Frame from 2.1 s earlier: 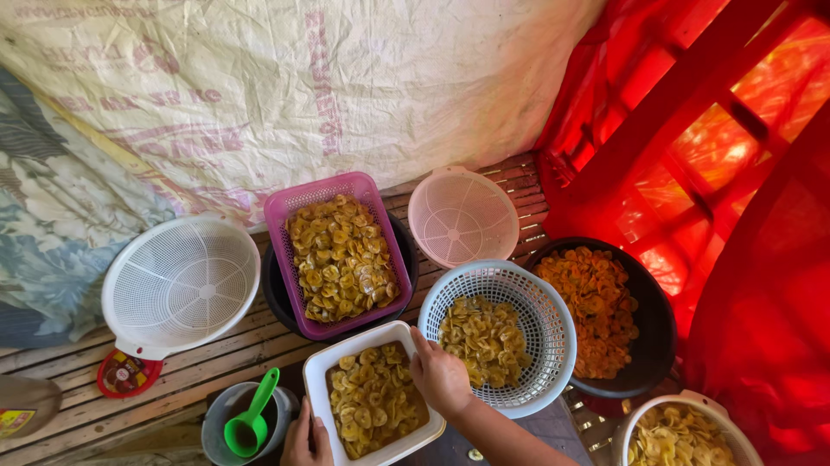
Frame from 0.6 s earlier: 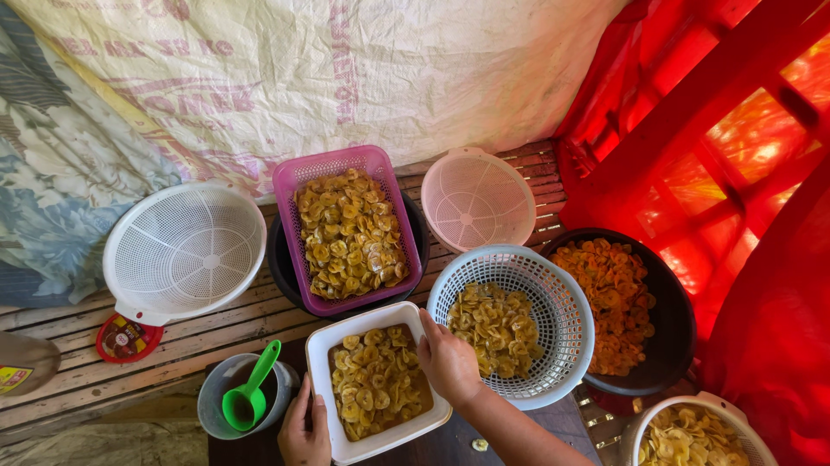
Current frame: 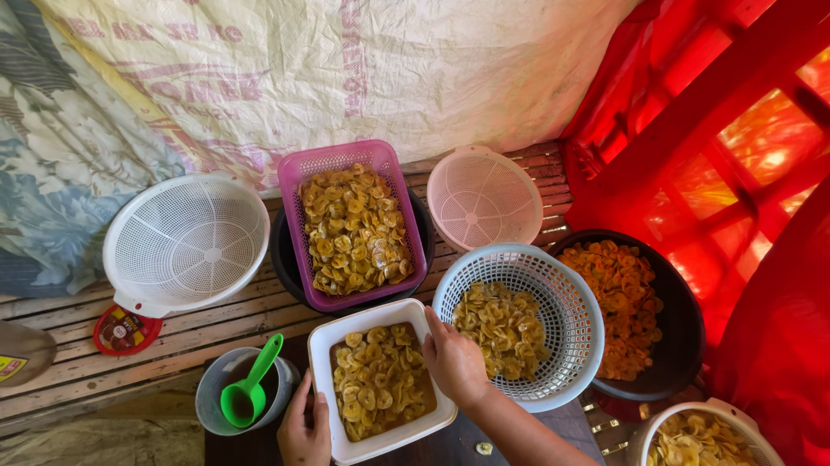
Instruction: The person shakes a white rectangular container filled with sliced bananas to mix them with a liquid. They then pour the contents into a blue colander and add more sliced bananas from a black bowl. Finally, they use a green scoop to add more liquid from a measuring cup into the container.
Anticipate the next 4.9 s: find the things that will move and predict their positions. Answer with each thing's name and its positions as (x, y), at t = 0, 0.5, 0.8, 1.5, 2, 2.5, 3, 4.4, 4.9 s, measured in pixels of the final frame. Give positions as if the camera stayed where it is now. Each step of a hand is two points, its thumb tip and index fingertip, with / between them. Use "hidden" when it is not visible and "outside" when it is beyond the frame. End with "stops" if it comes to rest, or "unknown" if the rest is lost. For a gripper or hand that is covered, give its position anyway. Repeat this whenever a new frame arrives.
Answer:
white rectangular container of banana slices: (381, 381) (385, 381) (386, 388) (385, 392) (388, 395) (382, 396) (383, 399) (384, 389) (383, 388)
right hand: (429, 340)/(429, 309) (432, 338)/(431, 308) (434, 347)/(435, 317) (434, 354)/(433, 326) (426, 351)/(434, 331) (441, 396)/(446, 357) (445, 406)/(444, 356) (449, 400)/(443, 356) (446, 398)/(449, 360)

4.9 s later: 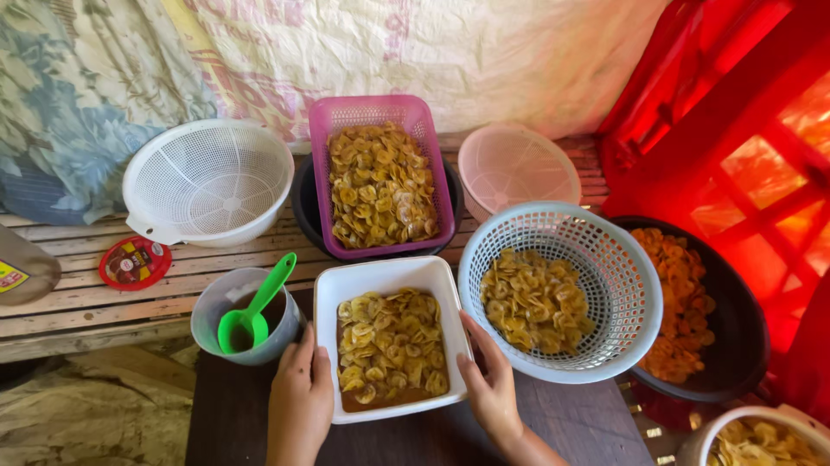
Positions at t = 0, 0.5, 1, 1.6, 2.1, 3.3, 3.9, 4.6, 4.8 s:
white rectangular container of banana slices: (390, 339) (393, 348) (390, 356) (392, 350) (395, 350) (397, 318) (395, 324) (396, 328) (399, 332)
left hand: (321, 349)/(311, 327) (320, 359)/(308, 330) (316, 370)/(304, 343) (318, 361)/(305, 332) (331, 355)/(314, 327) (317, 348)/(302, 313) (330, 334)/(327, 314) (331, 337)/(323, 312) (332, 341)/(321, 316)
right hand: (461, 357)/(465, 317) (466, 375)/(470, 330) (464, 376)/(465, 331) (464, 377)/(468, 333) (465, 359)/(465, 320) (487, 342)/(490, 296) (472, 332)/(474, 294) (475, 338)/(477, 298) (475, 349)/(474, 301)

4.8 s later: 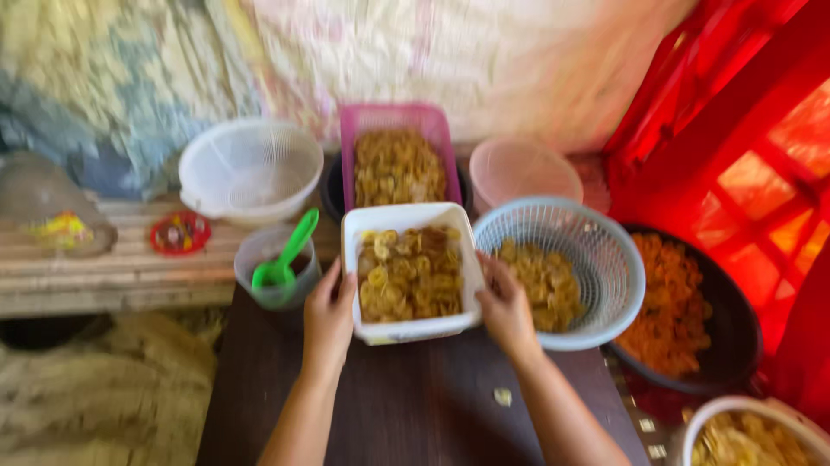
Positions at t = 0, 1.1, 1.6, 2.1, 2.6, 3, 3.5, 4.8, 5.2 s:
white rectangular container of banana slices: (411, 272) (412, 266) (410, 278) (409, 275) (409, 267) (412, 247) (410, 247) (415, 273) (414, 246)
left hand: (354, 271)/(344, 254) (347, 272)/(339, 250) (348, 282)/(340, 263) (350, 276)/(350, 261) (345, 273)/(345, 259) (344, 265)/(331, 243) (344, 271)/(340, 247) (358, 282)/(357, 263) (349, 271)/(343, 249)
right hand: (477, 293)/(478, 252) (485, 307)/(484, 248) (482, 308)/(479, 255) (483, 297)/(479, 253) (482, 293)/(477, 248) (488, 285)/(492, 236) (483, 287)/(487, 238) (487, 293)/(483, 246) (486, 289)/(491, 240)

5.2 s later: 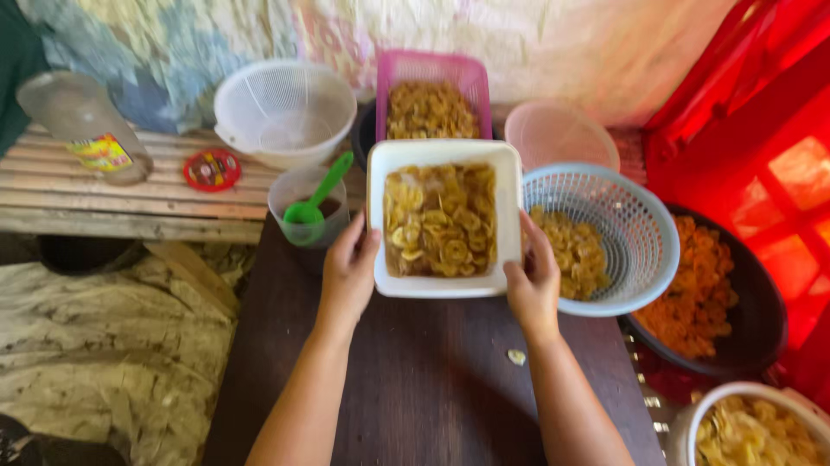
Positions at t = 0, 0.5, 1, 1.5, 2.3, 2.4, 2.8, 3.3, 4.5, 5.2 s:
white rectangular container of banana slices: (444, 219) (442, 219) (445, 217) (441, 217) (436, 220) (432, 243) (435, 216) (440, 214) (437, 238) (437, 248)
right hand: (510, 269)/(521, 220) (512, 269)/(523, 220) (514, 269)/(526, 220) (511, 271)/(522, 222) (503, 271)/(514, 221) (500, 272)/(502, 224) (505, 267)/(514, 218) (509, 265)/(520, 217) (505, 269)/(509, 219) (504, 275)/(504, 229)

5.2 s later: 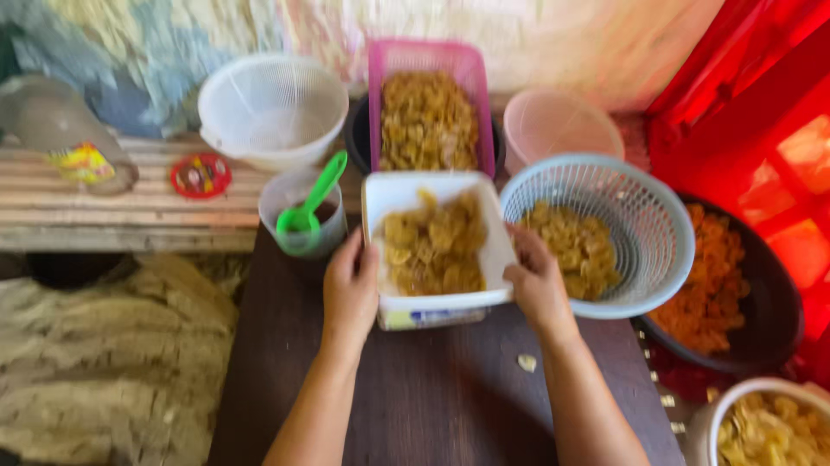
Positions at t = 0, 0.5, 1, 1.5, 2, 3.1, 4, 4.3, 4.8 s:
white rectangular container of banana slices: (436, 247) (430, 248) (435, 236) (441, 219) (436, 225) (436, 225) (430, 247) stops
right hand: (507, 272)/(505, 224) (504, 268)/(502, 221) (506, 267)/(509, 218) (517, 266)/(524, 213) (509, 273)/(518, 223) (509, 269)/(517, 219) (503, 273)/(502, 223) stops

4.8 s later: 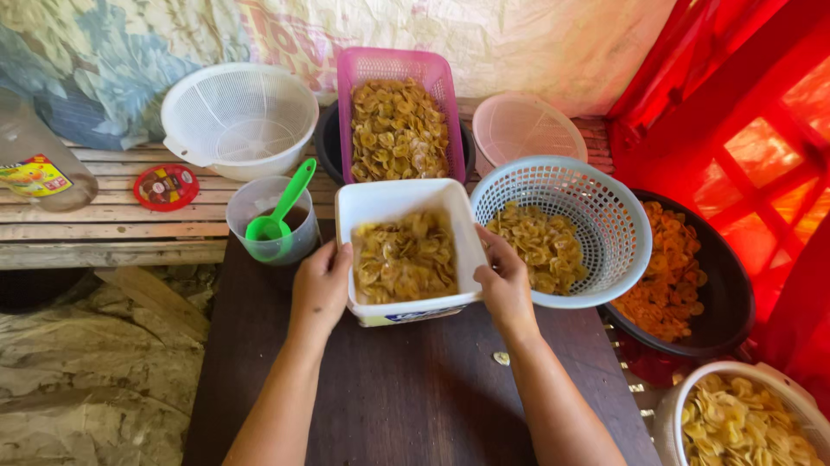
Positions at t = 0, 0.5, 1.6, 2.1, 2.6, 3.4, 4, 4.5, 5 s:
white rectangular container of banana slices: (409, 250) (409, 252) (409, 252) (409, 251) (409, 233) (413, 231) (407, 254) (408, 249) (412, 237)
right hand: (478, 273)/(477, 226) (479, 275)/(478, 230) (479, 274)/(478, 230) (480, 275)/(480, 232) (481, 272)/(484, 230) (482, 274)/(490, 234) (479, 278)/(477, 236) (477, 284)/(481, 241) (481, 278)/(489, 240)

